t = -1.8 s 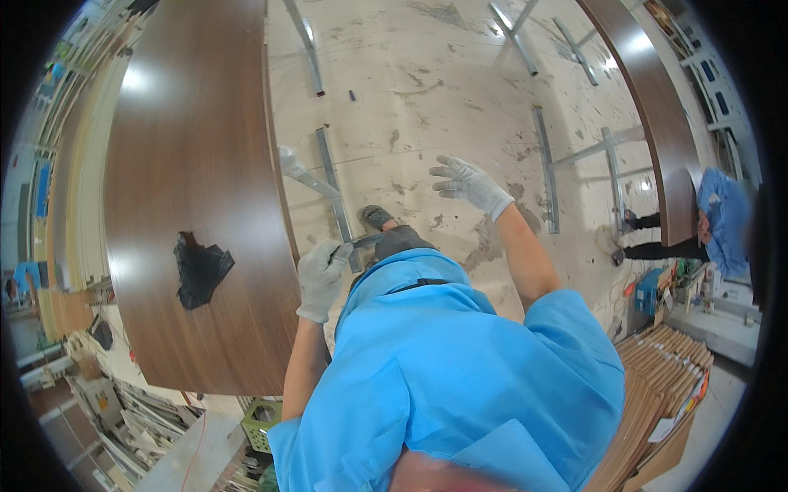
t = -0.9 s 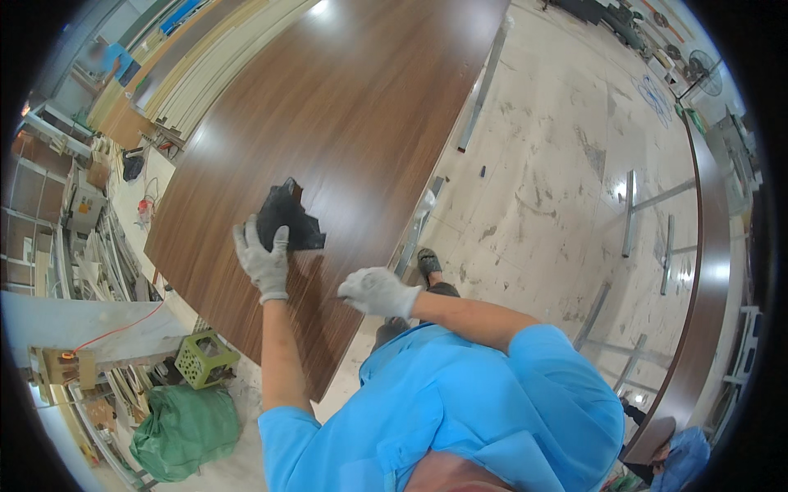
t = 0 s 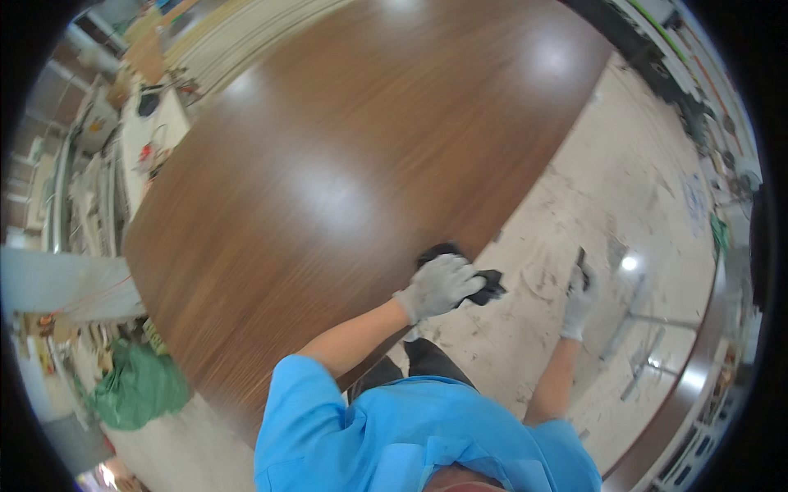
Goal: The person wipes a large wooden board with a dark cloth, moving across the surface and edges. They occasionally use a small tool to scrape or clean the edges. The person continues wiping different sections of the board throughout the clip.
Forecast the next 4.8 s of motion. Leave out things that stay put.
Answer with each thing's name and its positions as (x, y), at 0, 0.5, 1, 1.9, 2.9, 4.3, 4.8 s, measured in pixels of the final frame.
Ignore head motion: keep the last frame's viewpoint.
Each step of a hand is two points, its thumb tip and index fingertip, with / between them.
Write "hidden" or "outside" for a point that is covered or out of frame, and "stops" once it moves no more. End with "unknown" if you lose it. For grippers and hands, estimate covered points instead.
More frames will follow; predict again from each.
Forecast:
dark wiping cloth: (463, 273) (263, 156) (416, 225) (386, 154) (435, 271) (230, 365) (236, 364)
small metal scraper blade: (581, 261) (572, 275) (505, 257) (536, 150) (536, 263) hidden hidden
left hand: (460, 285)/(467, 277) (279, 139)/(268, 127) (434, 241)/(436, 209) (406, 157)/(394, 132) (446, 300)/(459, 272) (242, 369)/(229, 352) (253, 367)/(239, 346)
right hand: (576, 269)/(577, 267) (569, 281)/(569, 280) (504, 266)/(507, 257) (526, 168)/(523, 166) (528, 272)/(531, 266) (324, 389)/(325, 385) (277, 437)/(274, 434)

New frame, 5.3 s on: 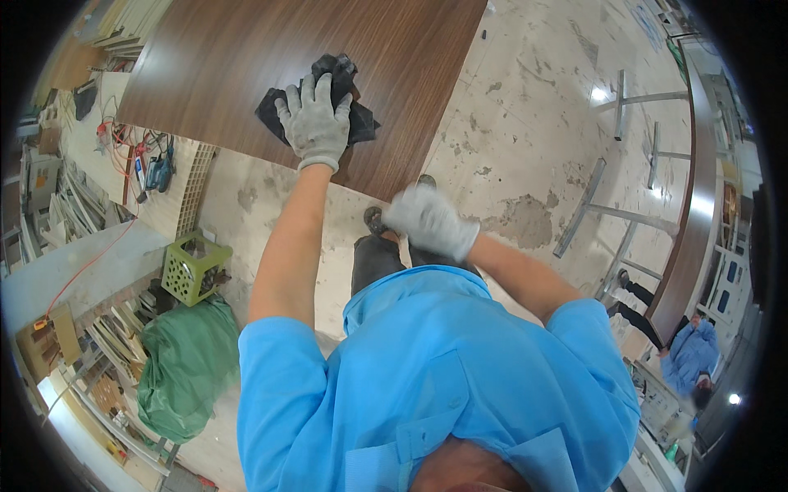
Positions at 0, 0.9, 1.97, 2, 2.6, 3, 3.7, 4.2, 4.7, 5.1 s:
small metal scraper blade: hidden (461, 199) (397, 223) (395, 222) (381, 213) (381, 208) (398, 195) (382, 205) (427, 229) (462, 254)
left hand: (351, 95)/(323, 73) (402, 206)/(405, 170) (396, 172)/(414, 155) (397, 170)/(415, 154) (401, 166)/(418, 149) (402, 165)/(419, 149) (403, 165)/(419, 148) (403, 165)/(418, 149) (392, 195)/(399, 186) (364, 153)/(369, 110)
right hand: (408, 216)/(400, 213) (453, 198)/(454, 193) (401, 219)/(394, 222) (399, 217)/(393, 221) (384, 204)/(376, 207) (384, 199)/(376, 198) (395, 206)/(398, 205) (382, 200)/(375, 206) (433, 224)/(428, 229) (473, 245)/(466, 248)

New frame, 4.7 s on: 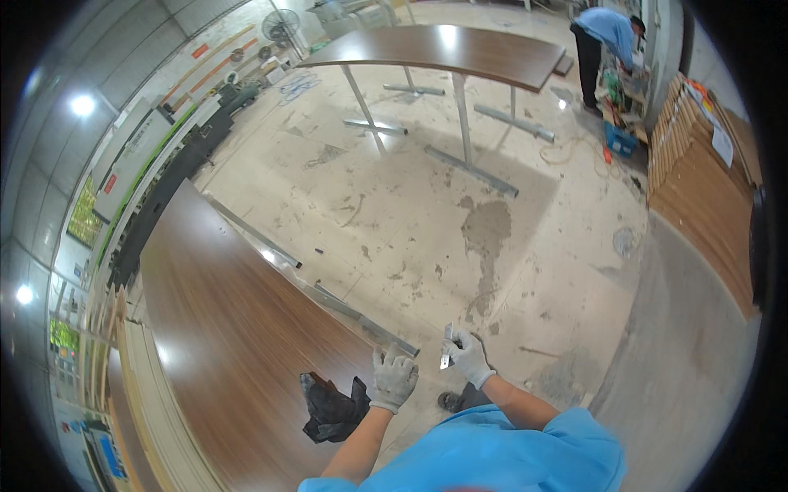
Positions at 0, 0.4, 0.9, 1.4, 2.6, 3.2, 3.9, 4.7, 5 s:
dark wiping cloth: (332, 407) (329, 409) (314, 443) (320, 438) (275, 421) (203, 383) (206, 379) (269, 403) (268, 401)
small metal scraper blade: (446, 347) (464, 323) (415, 318) (424, 279) (331, 355) (344, 358) (331, 347) (233, 372) (223, 365)
left hand: (415, 369)/(408, 363) (372, 384)/(343, 374) (312, 430)/(309, 429) (326, 415)/(320, 411) (317, 410)/(301, 396) (217, 364)/(211, 359) (224, 367)/(216, 359) (303, 401)/(297, 384) (301, 400)/(295, 384)
right hand: (443, 342)/(447, 346) (458, 314)/(460, 319) (411, 314)/(423, 317) (417, 276)/(428, 281) (324, 350)/(331, 355) (340, 355)/(347, 360) (326, 339)/(330, 344) (227, 362)/(226, 361) (223, 362)/(222, 362)

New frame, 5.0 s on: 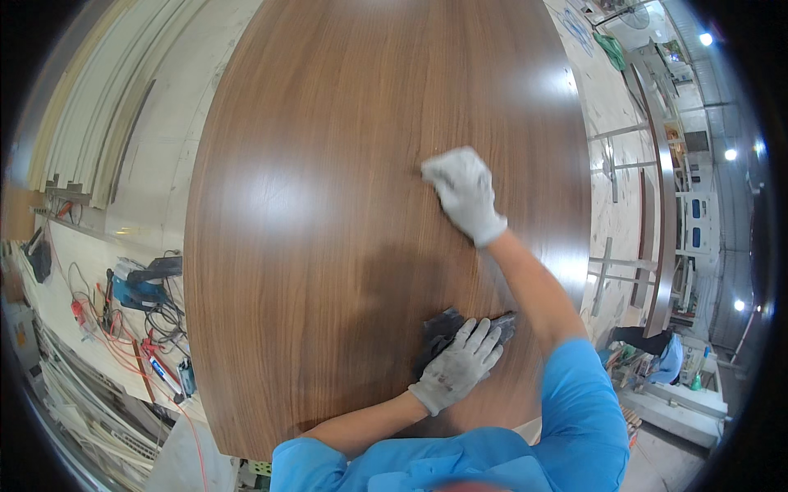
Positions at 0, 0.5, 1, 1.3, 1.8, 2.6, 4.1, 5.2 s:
dark wiping cloth: (459, 337) (463, 336) (461, 340) (458, 341) (458, 338) (385, 259) (430, 382) (408, 426)
small metal scraper blade: (420, 171) (384, 140) (323, 112) (332, 61) (417, 124) (563, 305) (581, 357) (576, 406)
left hand: (488, 371)/(498, 346) (490, 367)/(499, 344) (488, 366)/(500, 343) (489, 369)/(499, 343) (485, 377)/(496, 349) (410, 272)/(415, 251) (461, 398)/(466, 379) (423, 434)/(440, 425)
right hand: (429, 169)/(428, 166) (390, 138)/(391, 135) (336, 110)/(335, 108) (331, 79)/(329, 76) (427, 128)/(427, 123) (570, 304)/(569, 297) (596, 354)/(592, 350) (579, 405)/(577, 405)

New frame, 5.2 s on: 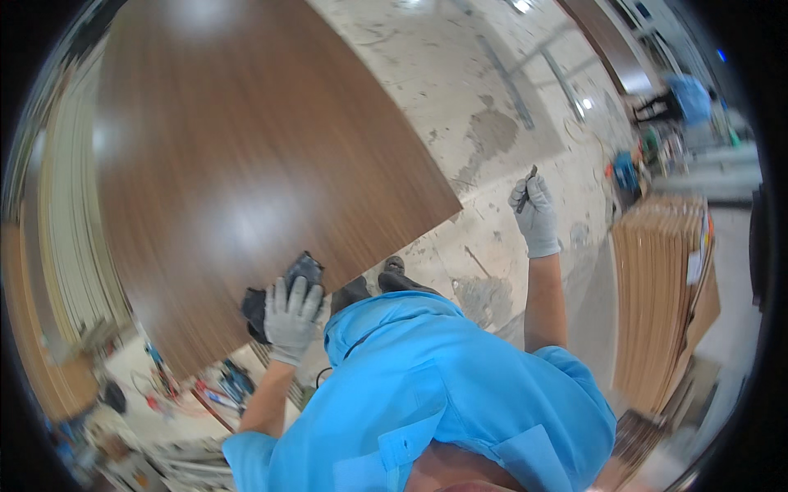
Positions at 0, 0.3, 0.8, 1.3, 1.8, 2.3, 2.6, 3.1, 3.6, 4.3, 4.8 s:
dark wiping cloth: (281, 298) (387, 231) (415, 170) (345, 133) (321, 84) (283, 23) (267, 2) outside outside outside outside
small metal scraper blade: (528, 183) (539, 221) (577, 193) (538, 125) (512, 86) (463, 19) outside outside outside outside outside
left hand: (321, 306)/(320, 285) (422, 248)/(433, 228) (432, 165)/(434, 138) (371, 115)/(351, 103) (337, 65)/(302, 70) (295, 15)/(278, 12) outside outside outside outside outside
right hand: (532, 180)/(528, 182) (544, 217)/(539, 216) (578, 189)/(574, 186) (537, 119)/(535, 120) (504, 75)/(504, 78) (452, 14)/(455, 15) outside outside outside outside outside

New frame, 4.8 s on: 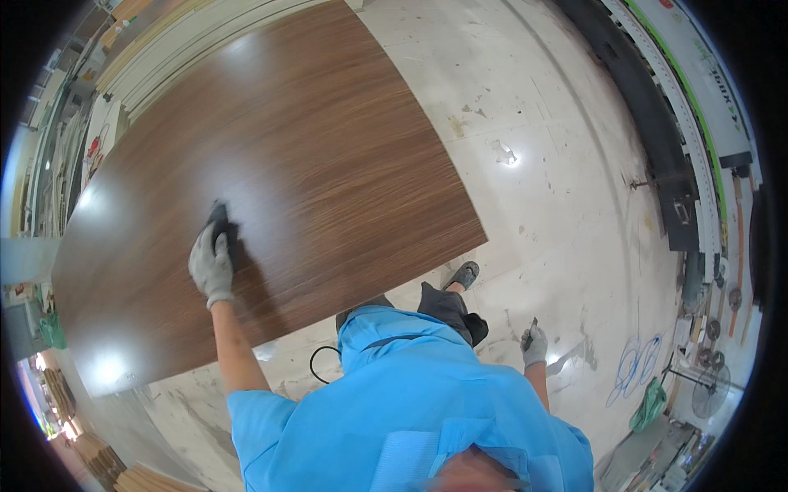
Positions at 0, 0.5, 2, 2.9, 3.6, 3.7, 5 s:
dark wiping cloth: (220, 236) (550, 215) (325, 124) (323, 117) (303, 75) (298, 74) (298, 70)
small metal scraper blade: (531, 331) (578, 253) (468, 32) (413, 12) outside outside (257, 12)
left hand: (231, 228)/(221, 215) (534, 226)/(545, 219) (343, 110)/(321, 113) (337, 113)/(323, 106) (318, 61)/(300, 65) (311, 62)/(293, 67) (288, 66)/(292, 79)
right hand: (534, 322)/(531, 324) (578, 248)/(575, 250) (462, 29)/(468, 33) (407, 10)/(410, 12) outside outside (252, 15)/(254, 16)

